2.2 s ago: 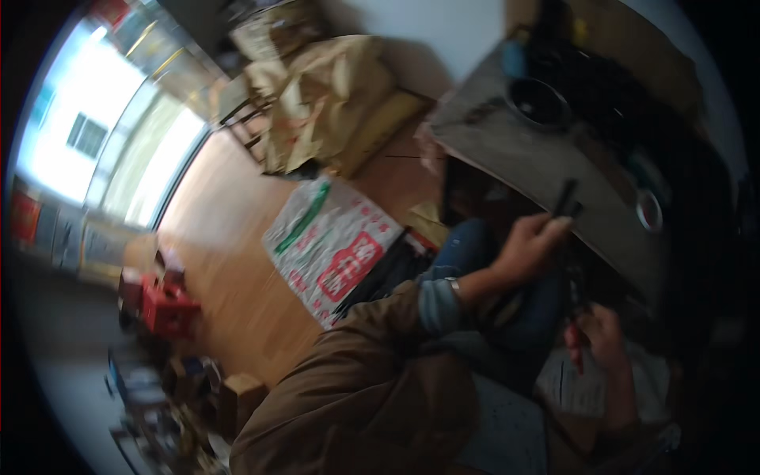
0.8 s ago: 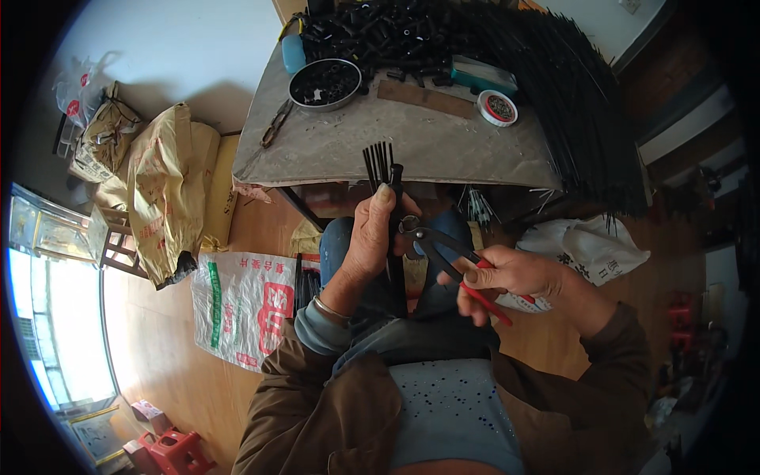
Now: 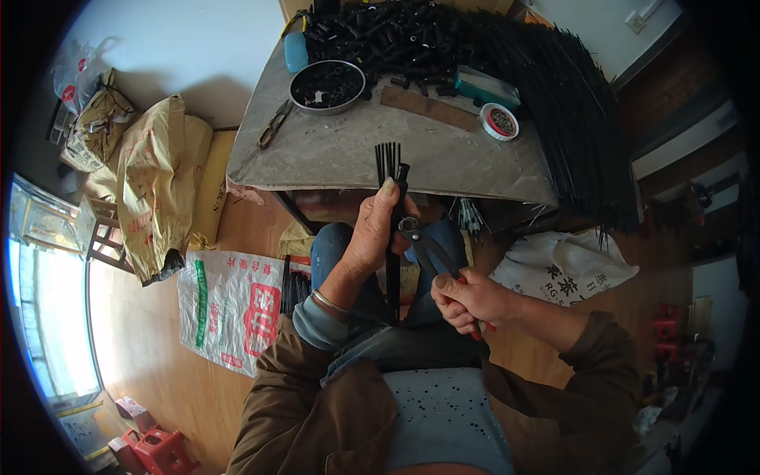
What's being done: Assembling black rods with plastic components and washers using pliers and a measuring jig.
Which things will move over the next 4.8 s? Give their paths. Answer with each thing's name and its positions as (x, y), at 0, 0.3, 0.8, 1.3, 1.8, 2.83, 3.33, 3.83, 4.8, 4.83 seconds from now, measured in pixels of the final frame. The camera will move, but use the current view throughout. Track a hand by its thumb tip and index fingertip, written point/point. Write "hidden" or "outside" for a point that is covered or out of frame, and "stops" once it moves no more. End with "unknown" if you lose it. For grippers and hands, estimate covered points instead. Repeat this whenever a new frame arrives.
red-handled pliers: (442, 268) (426, 250) (489, 107) (490, 105) (516, 94) (455, 180) (465, 188) stops
bundle of black rods with plastic fitting: (392, 226) (377, 217) (383, 215) (384, 215) (409, 225) (400, 240) (392, 237) (400, 237) stops
left hand: (387, 179)/(412, 219) (369, 168)/(392, 195) (375, 168)/(395, 195) (374, 170)/(397, 195) (409, 184)/(428, 207) (393, 201)/(417, 215) (385, 196)/(417, 206) (396, 197)/(426, 201) (398, 202)/(416, 228) (398, 202)/(416, 228)
right hand: (434, 275)/(449, 304) (430, 270)/(431, 274) (495, 121)/(501, 126) (498, 121)/(504, 118) (512, 111)/(515, 115) (426, 182)/(410, 190) (438, 186)/(433, 197) (429, 193)/(428, 200) (439, 182)/(426, 192) (438, 183)/(424, 192)

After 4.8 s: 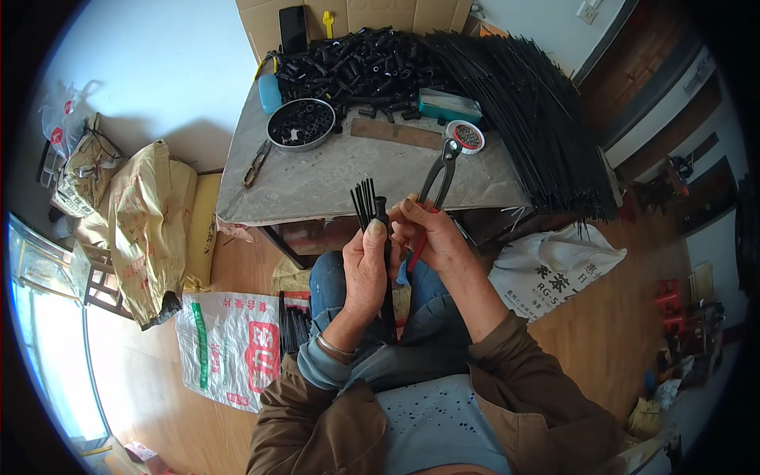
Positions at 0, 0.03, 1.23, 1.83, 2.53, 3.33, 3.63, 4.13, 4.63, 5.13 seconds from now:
red-handled pliers: (431, 199) (431, 199) (428, 200) (423, 202) (423, 202) (419, 212) (418, 213) (418, 214) stops
left hand: (374, 220)/(394, 243) (374, 220)/(395, 242) (365, 223)/(391, 215) (361, 219)/(393, 228) (355, 216)/(380, 218) (368, 211)/(388, 215) (369, 211)/(385, 217) (367, 210)/(388, 216) (371, 212)/(387, 216) (373, 213)/(390, 220)
right hand: (411, 198)/(400, 209) (410, 199)/(399, 209) (394, 208)/(390, 214) (400, 204)/(384, 215) (405, 206)/(402, 215) (393, 222)/(391, 229) (394, 225)/(391, 230) (395, 226)/(393, 232) stops

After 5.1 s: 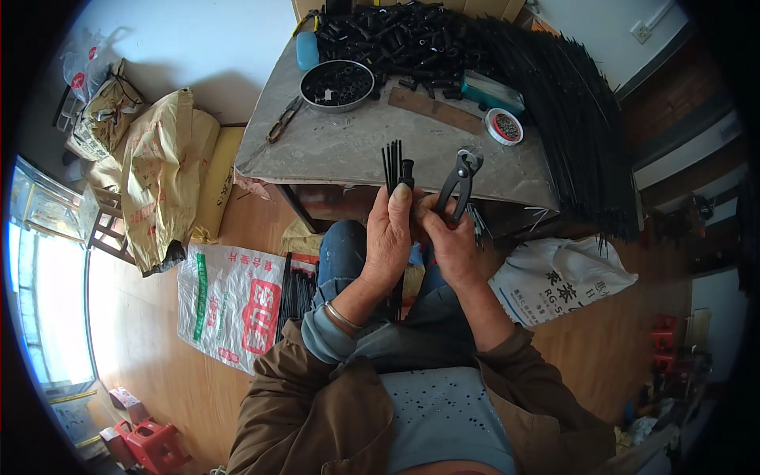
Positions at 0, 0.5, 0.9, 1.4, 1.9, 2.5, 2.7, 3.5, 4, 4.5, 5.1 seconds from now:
red-handled pliers: (451, 202) (466, 227) (465, 273) (475, 279) (484, 269) (444, 212) (445, 165) (454, 163) stops
bundle of black rods with plastic fitting: (401, 220) (395, 221) (410, 224) (412, 228) (414, 227) (397, 225) (397, 214) (518, 254) (419, 250) (411, 267) (413, 261)
left hand: (402, 188)/(417, 197) (388, 179)/(415, 210) (409, 181)/(429, 223) (408, 184)/(428, 223) (411, 184)/(432, 225) (396, 171)/(412, 183) (392, 160)/(404, 166) (428, 250)/(447, 271) (428, 217)/(431, 205) (410, 227)/(409, 233) (418, 202)/(419, 213)
right hand: (422, 210)/(420, 213) (461, 248)/(448, 239) (458, 291)/(445, 288) (451, 287)/(456, 303) (471, 283)/(464, 287) (444, 229)/(459, 217) (431, 180)/(452, 167) (527, 243)/(516, 246) (404, 249)/(413, 246) (414, 246)/(417, 247) (416, 231)/(420, 237)

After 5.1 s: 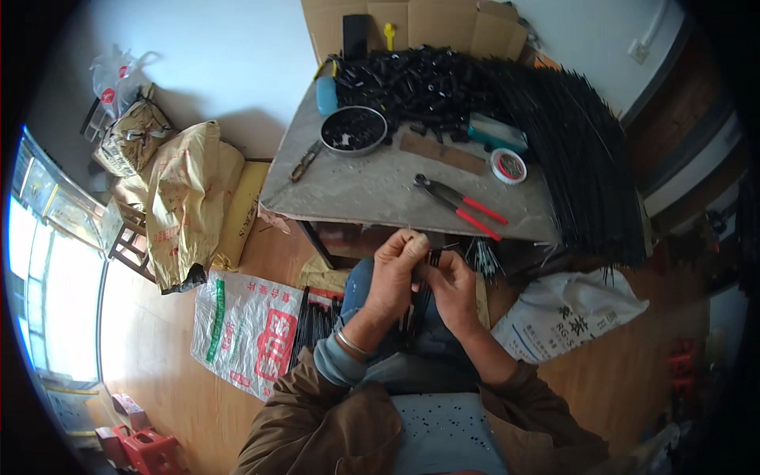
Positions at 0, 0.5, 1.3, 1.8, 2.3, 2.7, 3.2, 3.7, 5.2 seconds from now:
bundle of black rods with plastic fitting: (418, 291) (408, 268) (414, 265) (424, 267) (419, 269) (414, 267) (412, 263) stops
left hand: (422, 237)/(423, 247) (372, 152)/(370, 152) (396, 167)/(401, 185) (405, 207)/(416, 218) (395, 208)/(412, 212) (394, 205)/(403, 212) (398, 203)/(408, 209) (407, 202)/(405, 213) (402, 208)/(411, 204)
right hand: (422, 264)/(425, 270) (408, 251)/(410, 247) (403, 246)/(402, 244) (410, 251)/(405, 249) (407, 248)/(402, 247) (406, 246)/(401, 244) (406, 245)/(401, 243) (405, 243)/(401, 241) (403, 234)/(411, 243)

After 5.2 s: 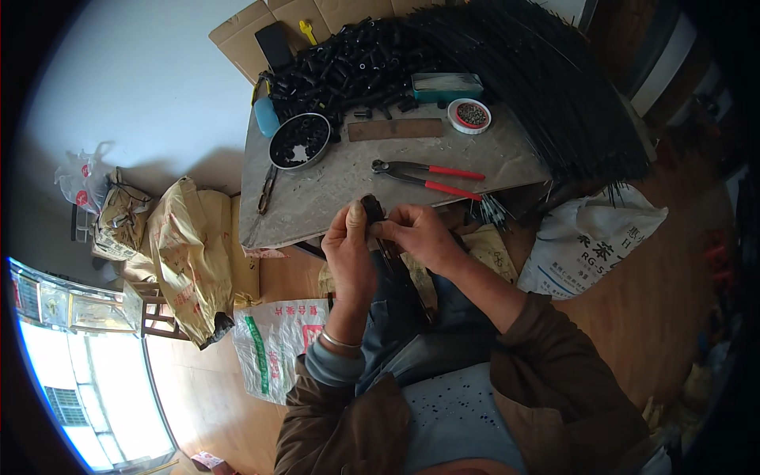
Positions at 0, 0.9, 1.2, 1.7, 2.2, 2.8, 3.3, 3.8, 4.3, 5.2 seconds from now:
red-handled pliers: (425, 176) (425, 176) (425, 176) (425, 176) (425, 176) (418, 169) (412, 225) (412, 246) (420, 272) (423, 260)
bundle of black rods with plastic fitting: (392, 255) (384, 264) (380, 266) (342, 255) (345, 264) (349, 258) (358, 262) (358, 265) (363, 277) (370, 289)
left hand: (362, 208)/(373, 198) (375, 236)/(368, 221) (372, 241)/(375, 239) (295, 230)/(346, 239) (305, 235)/(343, 249) (313, 229)/(358, 244) (320, 226)/(361, 235) (322, 227)/(365, 237) (320, 234)/(366, 247) (324, 246)/(368, 255)
right hand: (376, 231)/(388, 236) (381, 240)/(387, 249) (375, 246)/(383, 254) (345, 242)/(348, 207) (369, 240)/(376, 228) (427, 196)/(438, 189) (447, 223)/(440, 214) (434, 262)/(433, 253) (433, 276)/(440, 279) (429, 279)/(433, 272)

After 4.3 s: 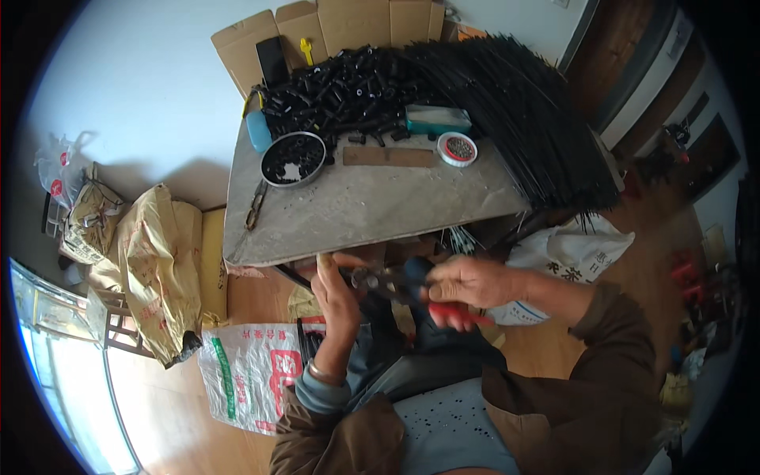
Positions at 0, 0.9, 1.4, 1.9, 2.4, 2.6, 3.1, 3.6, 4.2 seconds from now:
red-handled pliers: (418, 293) (420, 282) (415, 270) (414, 261) (412, 256) (412, 256) (426, 317) (418, 279) (427, 293)
left hand: (320, 255)/(361, 270) (324, 267)/(362, 278) (325, 260)/(365, 273) (327, 256)/(369, 265) (337, 252)/(374, 261) (337, 253)/(374, 262) (343, 259)/(385, 275) (331, 252)/(374, 269) (340, 253)/(383, 278)
right hand: (431, 296)/(434, 301) (426, 300)/(428, 294) (438, 284)/(416, 260) (435, 265)/(411, 247) (438, 250)/(407, 227) (440, 250)/(413, 232) (439, 328)/(444, 334) (437, 292)/(421, 267) (423, 314)/(430, 303)

